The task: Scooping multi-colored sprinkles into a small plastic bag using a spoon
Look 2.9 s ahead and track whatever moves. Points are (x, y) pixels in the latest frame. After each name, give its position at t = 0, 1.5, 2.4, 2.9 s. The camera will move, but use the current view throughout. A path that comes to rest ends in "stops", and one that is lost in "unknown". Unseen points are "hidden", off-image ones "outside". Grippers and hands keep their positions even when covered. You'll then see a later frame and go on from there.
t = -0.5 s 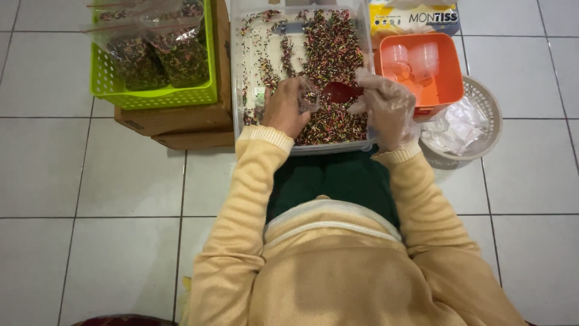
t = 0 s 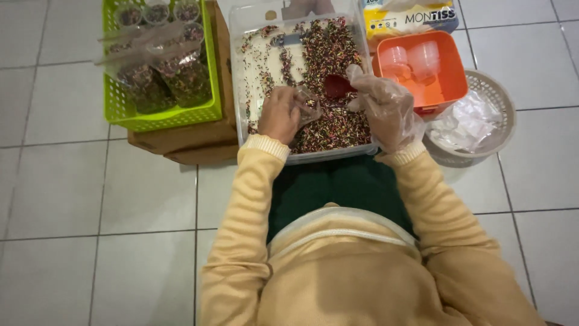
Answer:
dark red spoon: (340, 86) (336, 91) (341, 98) (338, 89)

